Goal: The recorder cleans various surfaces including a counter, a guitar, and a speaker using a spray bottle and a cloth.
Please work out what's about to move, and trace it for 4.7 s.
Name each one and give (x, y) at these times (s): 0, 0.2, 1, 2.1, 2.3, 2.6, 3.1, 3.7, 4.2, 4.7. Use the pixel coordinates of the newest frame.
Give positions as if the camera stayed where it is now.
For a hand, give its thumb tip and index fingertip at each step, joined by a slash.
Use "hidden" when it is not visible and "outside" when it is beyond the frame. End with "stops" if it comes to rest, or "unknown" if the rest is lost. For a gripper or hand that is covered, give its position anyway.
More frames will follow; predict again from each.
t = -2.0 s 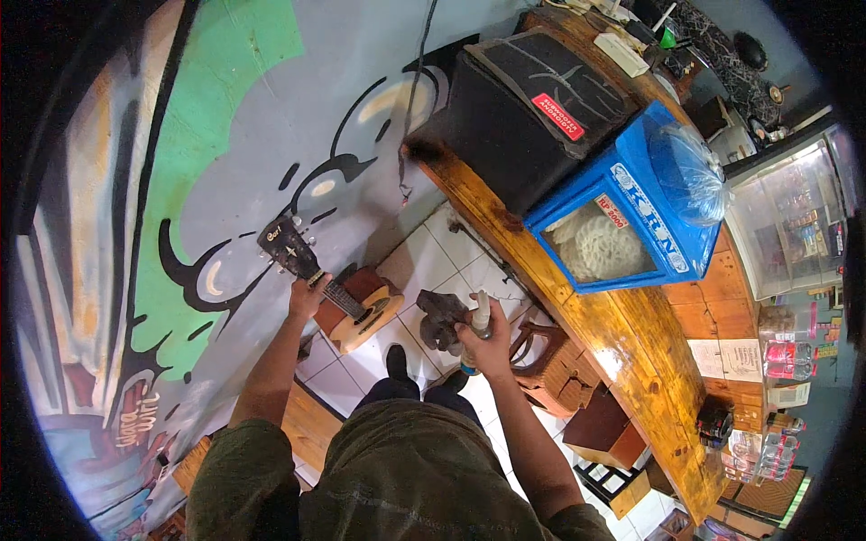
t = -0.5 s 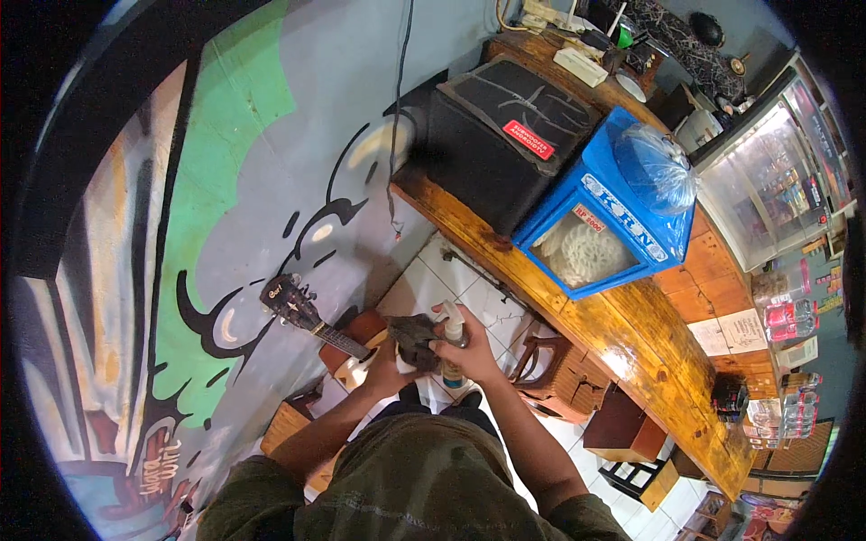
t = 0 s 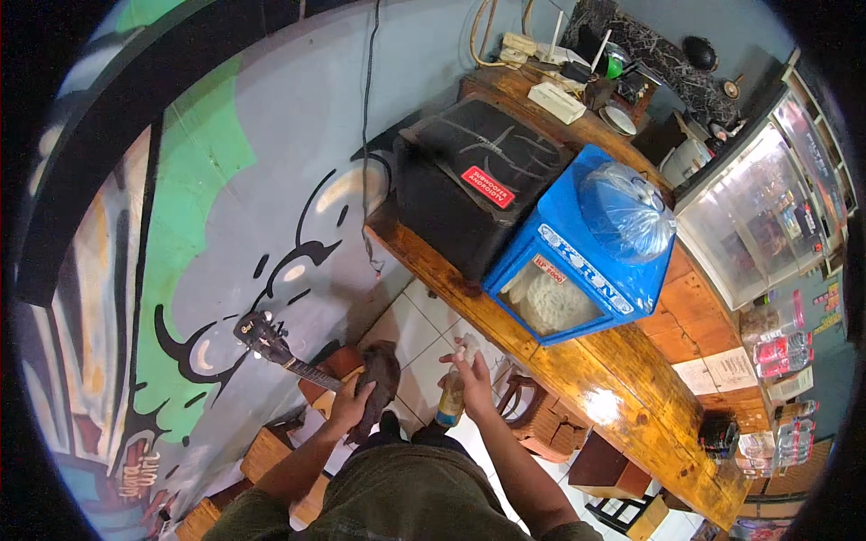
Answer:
dark gray-brown cloth: (377, 381) (373, 382) (427, 283) (430, 324) (403, 268) (409, 283) (382, 233) (402, 254) (417, 302) (385, 312)
spray bottle with yellow and blue label: (455, 385) (448, 330) (471, 363) (472, 371) (469, 369) (470, 370) (471, 365) (459, 358) (462, 356) (451, 336)
left hand: (373, 385)/(363, 373) (374, 376)/(364, 370) (419, 288)/(416, 283) (428, 304)/(425, 295) (361, 263)/(362, 265) (412, 288)/(404, 282) (389, 256)/(378, 240) (410, 257)/(394, 250) (410, 298)/(411, 286) (359, 278)/(382, 285)
right hand: (456, 354)/(456, 340) (449, 302)/(447, 295) (470, 337)/(473, 334) (465, 347)/(471, 342) (461, 346)/(467, 341) (465, 348)/(471, 343) (464, 344)/(471, 340) (449, 339)/(457, 332) (454, 338)/(461, 328) (437, 320)/(443, 302)

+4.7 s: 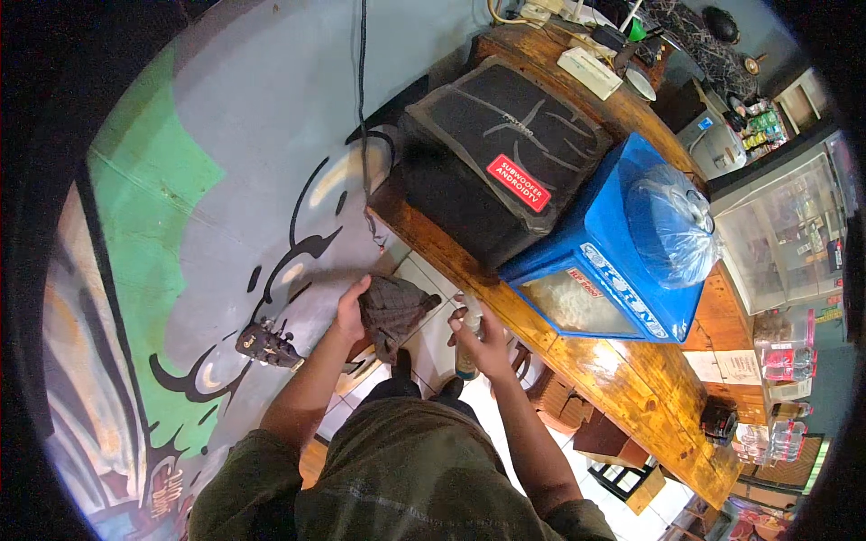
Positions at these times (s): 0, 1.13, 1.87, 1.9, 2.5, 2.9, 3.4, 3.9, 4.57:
dark gray-brown cloth: (394, 310) (397, 241) (443, 298) (445, 303) (462, 306) (468, 298) (435, 203) (565, 171) (529, 164)
spray bottle with yellow and blue label: (467, 339) (483, 339) (488, 322) (487, 319) (522, 310) (562, 279) (657, 199) (689, 140) (676, 124)
left hand: (363, 276)/(388, 279) (439, 261)/(429, 241) (435, 276)/(424, 269) (442, 279)/(430, 271) (463, 317)/(441, 271) (440, 257)/(441, 243) (363, 174)/(356, 194) (560, 200)/(577, 161) (550, 205)/(572, 170)
right hand: (452, 324)/(457, 301) (480, 314)/(484, 300) (458, 322)/(485, 278) (458, 322)/(483, 278) (490, 301)/(510, 252) (522, 268)/(540, 219) (654, 109)/(626, 113) (679, 74)/(655, 75) (660, 59)/(633, 71)

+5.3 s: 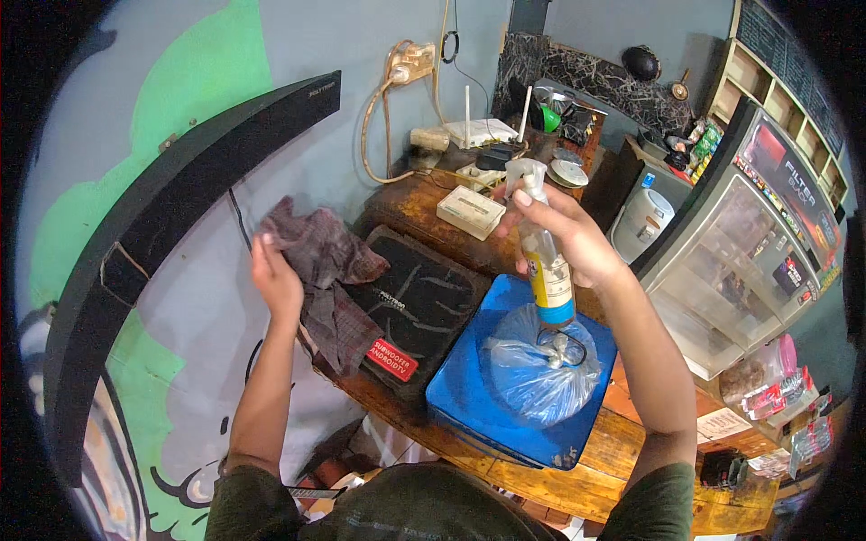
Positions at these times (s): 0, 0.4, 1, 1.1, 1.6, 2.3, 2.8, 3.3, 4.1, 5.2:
dark gray-brown cloth: (322, 275) (431, 344) (393, 287) (393, 294) (373, 308) (373, 285) (350, 347) (344, 374) (373, 367) (394, 374)
spray bottle with yellow and blue label: (541, 248) (505, 251) (496, 238) (497, 237) (505, 253) (527, 254) (542, 283) (388, 407) (425, 459) (473, 492)
left hand: (271, 236)/(273, 230) (398, 337)/(409, 321) (440, 314)/(440, 287) (432, 338)/(437, 309) (390, 329)/(374, 287) (409, 308)/(406, 266) (359, 354)/(328, 320) (386, 373)/(356, 351) (425, 389)/(401, 359) (408, 386)/(399, 350)
right hand: (521, 192)/(499, 197) (463, 204)/(458, 215) (455, 184)/(452, 194) (461, 186)/(456, 195) (467, 205)/(464, 215) (487, 198)/(475, 213) (519, 221)/(495, 216) (366, 408)/(376, 397) (421, 440)/(430, 437) (474, 479)/(488, 452)

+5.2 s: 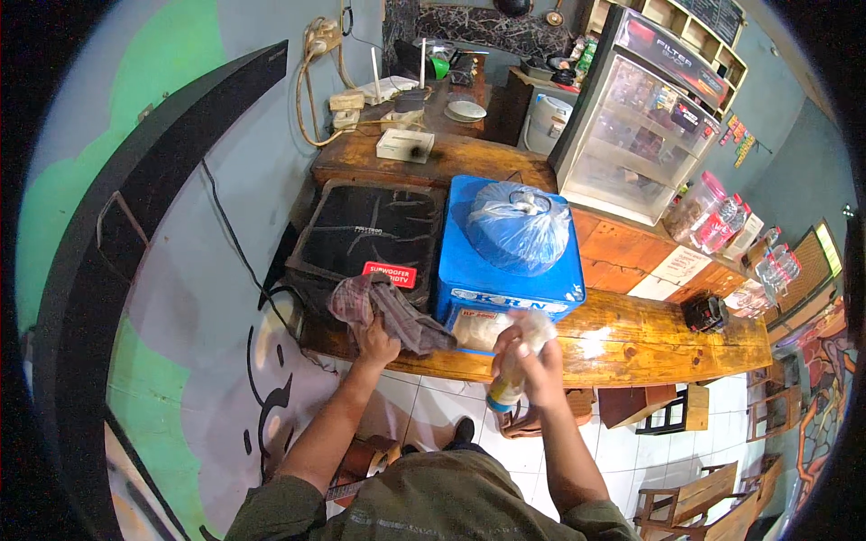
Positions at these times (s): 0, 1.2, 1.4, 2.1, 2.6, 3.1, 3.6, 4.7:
dark gray-brown cloth: (386, 314) (524, 316) (573, 293) (406, 358) (388, 70) (484, 176) (488, 171) (387, 91)
spray bottle with yellow and blue label: (517, 362) (595, 352) (610, 329) (635, 244) (580, 171) (598, 187) (590, 189) (644, 260)
left hand: (403, 320)/(382, 288) (564, 328)/(573, 289) (577, 312)/(577, 272) (358, 360)/(364, 320) (361, 69)/(339, 50) (483, 183)/(496, 175) (512, 200)/(511, 185) (308, 13)/(301, 19)
right hand: (514, 346)/(510, 323) (612, 326)/(607, 307) (628, 303)/(621, 282) (631, 215)/(606, 200) (570, 121)/(558, 137) (591, 151)/(574, 153) (582, 154)/(573, 160) (646, 231)/(628, 220)

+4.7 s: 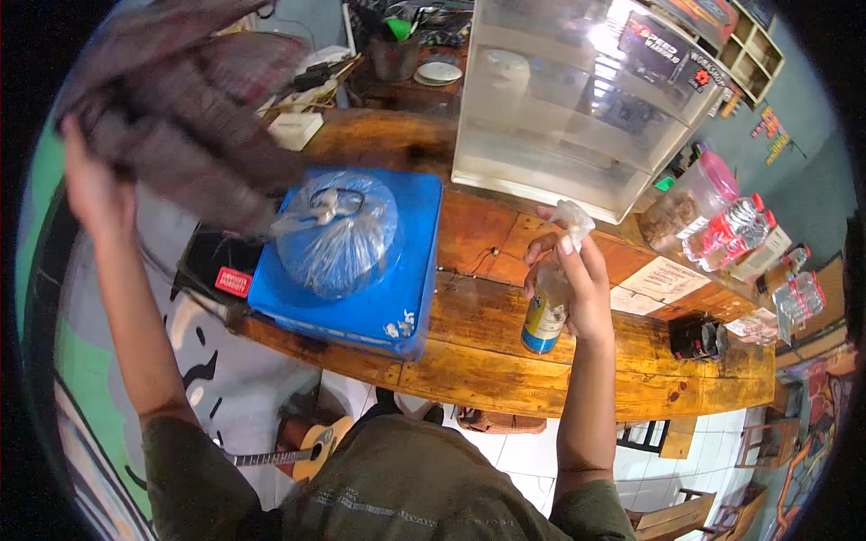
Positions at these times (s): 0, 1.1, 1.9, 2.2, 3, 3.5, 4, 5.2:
dark gray-brown cloth: (183, 115) (344, 464) (464, 312) (501, 346) (499, 325) (521, 331) (474, 342) (539, 343)
spray bottle with yellow and blue label: (552, 284) (498, 359) (584, 374) (563, 329) (569, 332) (587, 334) (546, 311) (627, 364)
left hand: (68, 129)/(90, 107) (329, 446)/(324, 439) (493, 314)/(484, 304) (550, 371)/(547, 350) (524, 337)/(517, 320) (547, 337)/(538, 328) (493, 354)/(480, 339) (560, 359)/(549, 341)
right hand: (556, 237)/(537, 215) (506, 322)/(499, 313) (588, 344)/(580, 336) (566, 295)/(555, 291) (571, 299)/(565, 295) (588, 302)/(578, 296) (542, 282)/(530, 280) (634, 337)/(626, 335)

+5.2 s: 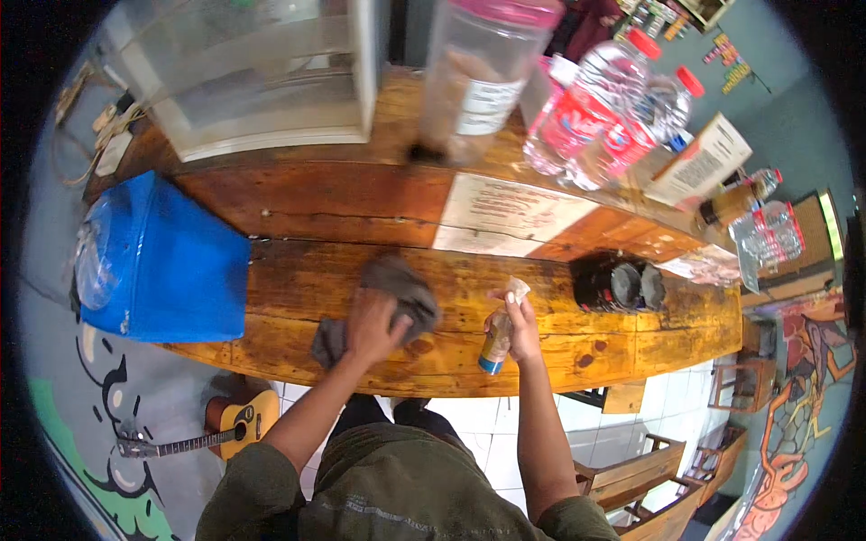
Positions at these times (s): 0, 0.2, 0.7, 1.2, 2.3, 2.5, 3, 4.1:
dark gray-brown cloth: (386, 306) (396, 296) (480, 314) (411, 324) (285, 287) (289, 314) (297, 324) (317, 349)
spray bottle with yellow and blue label: (502, 330) (525, 345) (552, 366) (522, 353) (357, 312) (379, 335) (406, 347) (354, 339)
left hand: (414, 324)/(402, 302) (438, 308)/(420, 287) (509, 327)/(497, 298) (425, 350)/(416, 315) (308, 290)/(283, 272) (320, 337)/(295, 312) (334, 333)/(316, 303) (277, 305)/(274, 298)
right hand: (509, 295)/(502, 290) (539, 310)/(531, 300) (569, 335)/(560, 331) (531, 321)/(525, 309) (341, 271)/(345, 273) (371, 298)/(371, 301) (394, 315)/(392, 316) (330, 321)/(333, 305)

